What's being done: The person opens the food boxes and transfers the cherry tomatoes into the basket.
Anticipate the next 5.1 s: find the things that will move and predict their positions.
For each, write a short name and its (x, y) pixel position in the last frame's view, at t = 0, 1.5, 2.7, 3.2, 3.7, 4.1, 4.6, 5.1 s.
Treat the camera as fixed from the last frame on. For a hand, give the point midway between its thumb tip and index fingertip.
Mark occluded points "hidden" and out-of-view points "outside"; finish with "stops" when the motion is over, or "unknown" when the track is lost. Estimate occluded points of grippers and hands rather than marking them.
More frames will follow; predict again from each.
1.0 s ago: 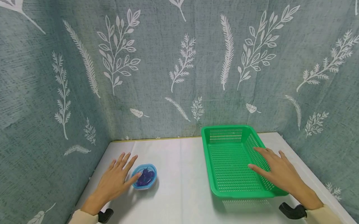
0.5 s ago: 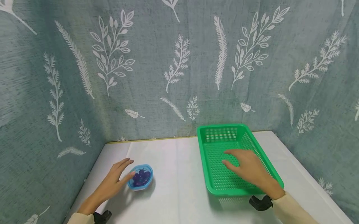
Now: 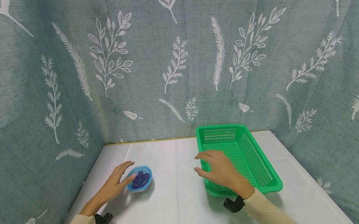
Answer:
left hand: (131, 167) (135, 176) stops
right hand: (191, 163) (150, 189) (139, 190) (138, 189) (139, 187) stops

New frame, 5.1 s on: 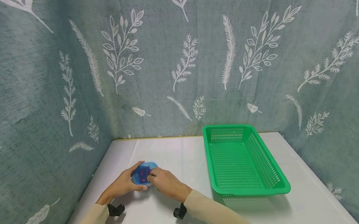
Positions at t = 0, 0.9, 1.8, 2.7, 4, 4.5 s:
blue plastic lid: (145, 173) (143, 175) (144, 175) (144, 174) (167, 158) (176, 159)
right hand: (147, 180) (144, 185) (145, 185) (145, 184) (167, 169) (174, 168)

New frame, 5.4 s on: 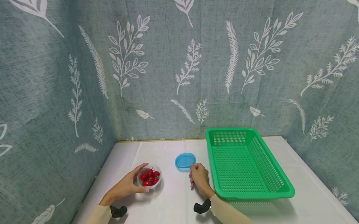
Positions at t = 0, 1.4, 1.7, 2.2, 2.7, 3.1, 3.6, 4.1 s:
right hand: (187, 167) (164, 169) (157, 173) (151, 178) (150, 179) (148, 181) stops

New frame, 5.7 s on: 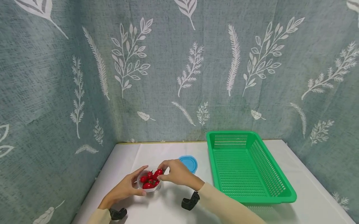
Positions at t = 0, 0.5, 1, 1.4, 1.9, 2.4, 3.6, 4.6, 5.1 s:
red cherry tomato: (159, 173) (171, 163) (183, 158) (191, 154) (206, 148) (218, 145) (238, 147) hidden hidden
right hand: (154, 174) (166, 165) (177, 159) (185, 155) (200, 149) (212, 146) (232, 148) (232, 146) (216, 144)

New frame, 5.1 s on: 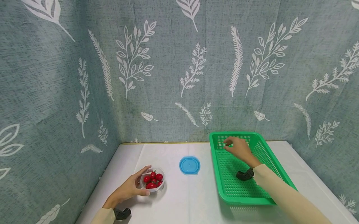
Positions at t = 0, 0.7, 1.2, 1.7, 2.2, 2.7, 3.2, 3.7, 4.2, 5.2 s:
right hand: (218, 145) (197, 150) (183, 155) (171, 162) (160, 170) (152, 178) (148, 184) (149, 184) (149, 180) (146, 186)

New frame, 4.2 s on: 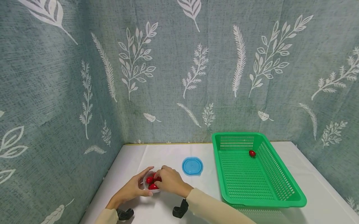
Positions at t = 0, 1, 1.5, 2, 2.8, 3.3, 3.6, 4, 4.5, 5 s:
red cherry tomato: hidden hidden hidden (155, 178) (160, 176) (167, 169) (173, 165) (183, 160) (196, 153) (210, 147)
right hand: (151, 180) (149, 187) (148, 186) (149, 187) (154, 177) (161, 170) (167, 167) (177, 162) (190, 154) (203, 148)

